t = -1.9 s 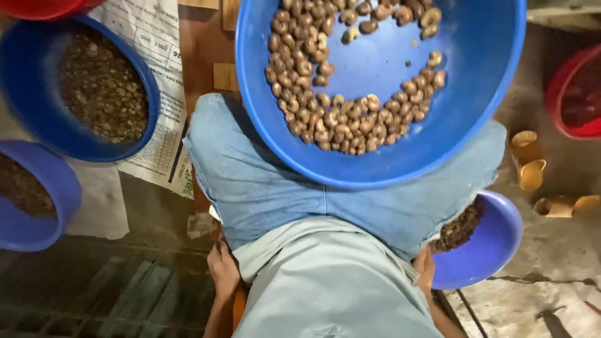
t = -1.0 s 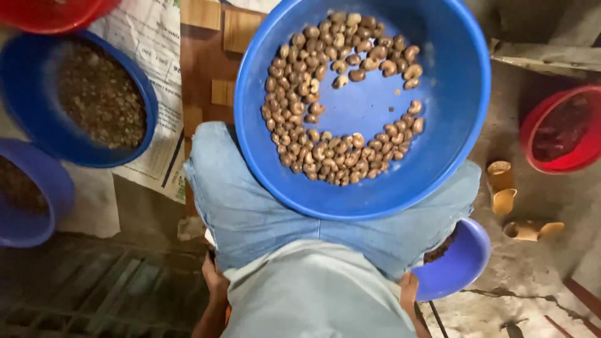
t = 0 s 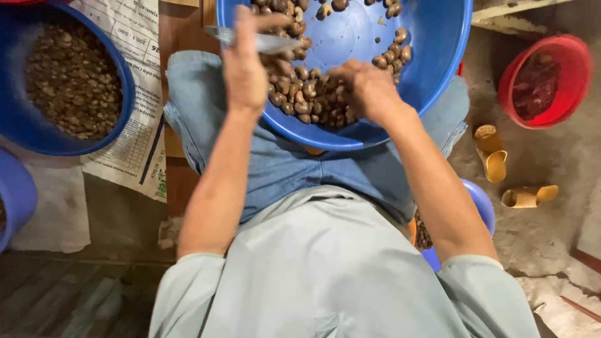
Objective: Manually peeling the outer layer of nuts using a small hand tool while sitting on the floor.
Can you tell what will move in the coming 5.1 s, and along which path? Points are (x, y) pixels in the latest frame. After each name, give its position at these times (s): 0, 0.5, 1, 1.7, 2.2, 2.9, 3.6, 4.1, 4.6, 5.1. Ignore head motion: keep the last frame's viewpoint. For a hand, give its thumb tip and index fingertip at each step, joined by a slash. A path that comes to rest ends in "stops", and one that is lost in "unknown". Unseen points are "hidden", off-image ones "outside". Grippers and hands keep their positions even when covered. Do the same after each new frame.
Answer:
small dark peeling knife: (255, 40) (288, 51) (304, 62) (295, 57) (296, 60) (299, 60) (287, 60) (288, 59) (282, 57) (287, 38)
left hand: (241, 19)/(288, 18) (306, 39)/(317, 42) (323, 53)/(335, 44) (313, 47)/(326, 39) (314, 53)/(324, 43) (321, 57)/(326, 47) (308, 50)/(312, 47) (308, 50)/(314, 48) (304, 48)/(311, 49) (309, 33)/(314, 35)
right hand: (348, 91)/(332, 72) (335, 97)/(340, 79) (343, 57)/(335, 39) (329, 59)/(338, 47) (324, 61)/(336, 55) (330, 63)/(329, 53) (474, 104)/(475, 97) (423, 189)/(428, 194) (421, 181)/(427, 179) (423, 183)/(428, 178)

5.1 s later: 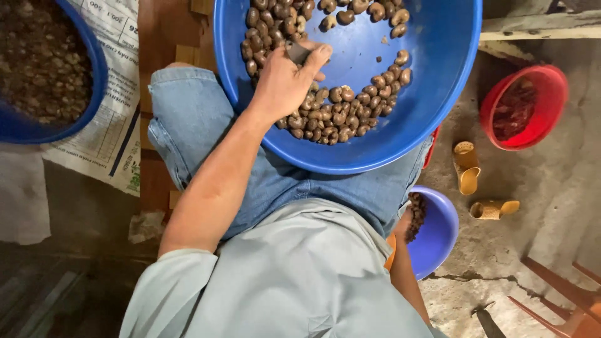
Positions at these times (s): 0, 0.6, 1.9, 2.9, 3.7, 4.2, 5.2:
small dark peeling knife: (300, 54) (294, 40) (309, 60) (316, 67) (312, 60) (310, 62) (285, 42)
left hand: (326, 54)/(330, 54) (316, 41)/(320, 37) (338, 60)/(345, 51) (344, 69)/(353, 64) (339, 54)/(348, 55) (338, 56)/(339, 58) (311, 36)/(317, 26)
right hand: (407, 205)/(412, 199) (319, 104)/(315, 92) (349, 87)/(350, 55) (354, 82)/(356, 57) (378, 87)/(391, 61) (423, 216)/(430, 218) (313, 76)/(314, 79)

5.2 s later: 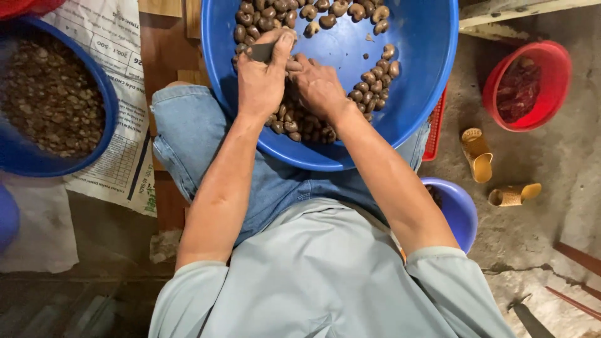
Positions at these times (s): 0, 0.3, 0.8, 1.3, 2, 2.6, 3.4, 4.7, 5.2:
small dark peeling knife: (266, 51) (275, 53) (285, 64) (280, 61) (288, 64) (284, 62) (274, 58) (277, 58) (285, 64)
left hand: (289, 41)/(294, 31) (301, 42)/(308, 40) (314, 57)/(314, 43) (309, 49)/(315, 45) (313, 56)/(320, 51) (315, 56)/(322, 46) (300, 49)/(305, 41) (300, 55)/(304, 46) (311, 60)/(315, 47)
right hand: (300, 79)/(302, 81) (320, 63)/(324, 46) (325, 69)/(325, 38) (318, 68)/(328, 54) (317, 70)/(329, 59) (329, 57)/(318, 64) (444, 176)/(432, 185) (329, 91)/(331, 81) (329, 60)/(327, 42)

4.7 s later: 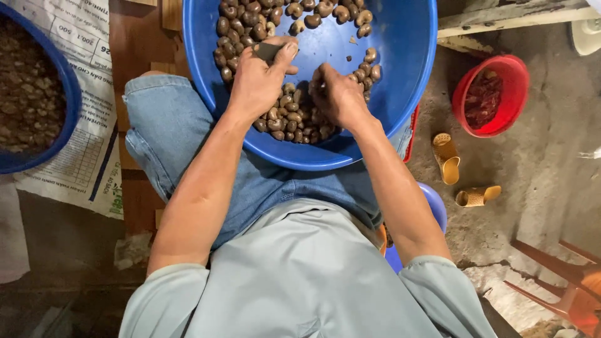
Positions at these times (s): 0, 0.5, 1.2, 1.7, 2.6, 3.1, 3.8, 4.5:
small dark peeling knife: (269, 53) (279, 59) (281, 63) (279, 63) (268, 55) (274, 58) (260, 55) (274, 64)
left hand: (293, 51)/(296, 43) (306, 56)/(309, 43) (309, 64)/(316, 52) (311, 63)/(317, 52) (294, 51)/(296, 42) (299, 56)/(302, 48) (278, 49)/(283, 39) (303, 61)/(313, 51)
right hand: (318, 91)/(321, 81) (322, 59)/(319, 40) (312, 72)/(321, 52) (312, 73)/(322, 55) (447, 123)/(451, 121) (418, 199)/(417, 204) (315, 41)/(312, 14) (319, 65)/(317, 47)

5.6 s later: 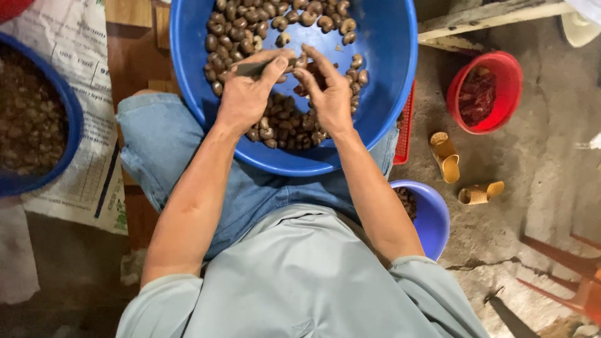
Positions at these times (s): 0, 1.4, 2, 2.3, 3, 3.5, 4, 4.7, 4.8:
small dark peeling knife: (255, 69) (256, 63) (232, 58) (228, 60) (250, 68) (259, 70) (257, 69) (262, 72) (264, 72)
brown cashew nut: hidden hidden hidden hidden (291, 55) (295, 64) (297, 65) stops
left hand: (284, 64)/(289, 54) (282, 53)/(290, 49) (257, 47)/(261, 36) (253, 48)/(257, 38) (276, 62)/(278, 53) (288, 61)/(296, 57) (287, 61)/(294, 54) (291, 63)/(297, 56) (293, 66)/(299, 58)
right hand: (296, 76)/(306, 45) (407, 190)/(406, 197) (373, 90)/(381, 72) (275, 78)/(277, 58) (301, 62)/(292, 55) (304, 69)/(300, 65) (306, 67)/(303, 57) (304, 69)/(298, 54) (305, 69)/(299, 54)

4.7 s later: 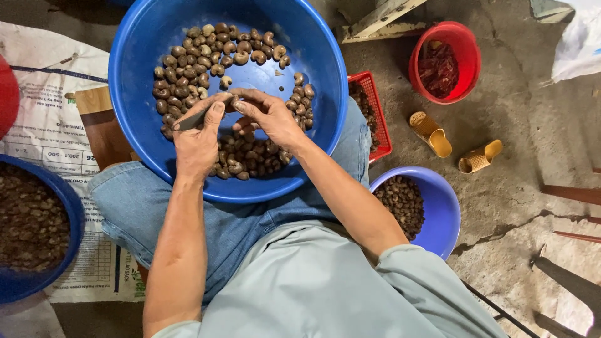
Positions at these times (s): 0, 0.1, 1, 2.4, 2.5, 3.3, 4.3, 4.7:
small dark peeling knife: (196, 119) (197, 119) (204, 120) (201, 121) (199, 118) (185, 119) (157, 116) (161, 117)
left hand: (218, 104)/(224, 95) (221, 106)/(226, 97) (227, 108)/(231, 96) (228, 107)/(234, 103) (222, 102)/(229, 97) (206, 101)/(209, 95) (171, 97)/(179, 84) (178, 100)/(177, 87)
right hand: (239, 104)/(232, 92) (240, 104)/(232, 92) (244, 107)/(237, 93) (241, 107)/(234, 93) (240, 109)/(235, 94) (348, 105)/(355, 88) (267, 106)/(261, 87) (211, 111)/(199, 96)

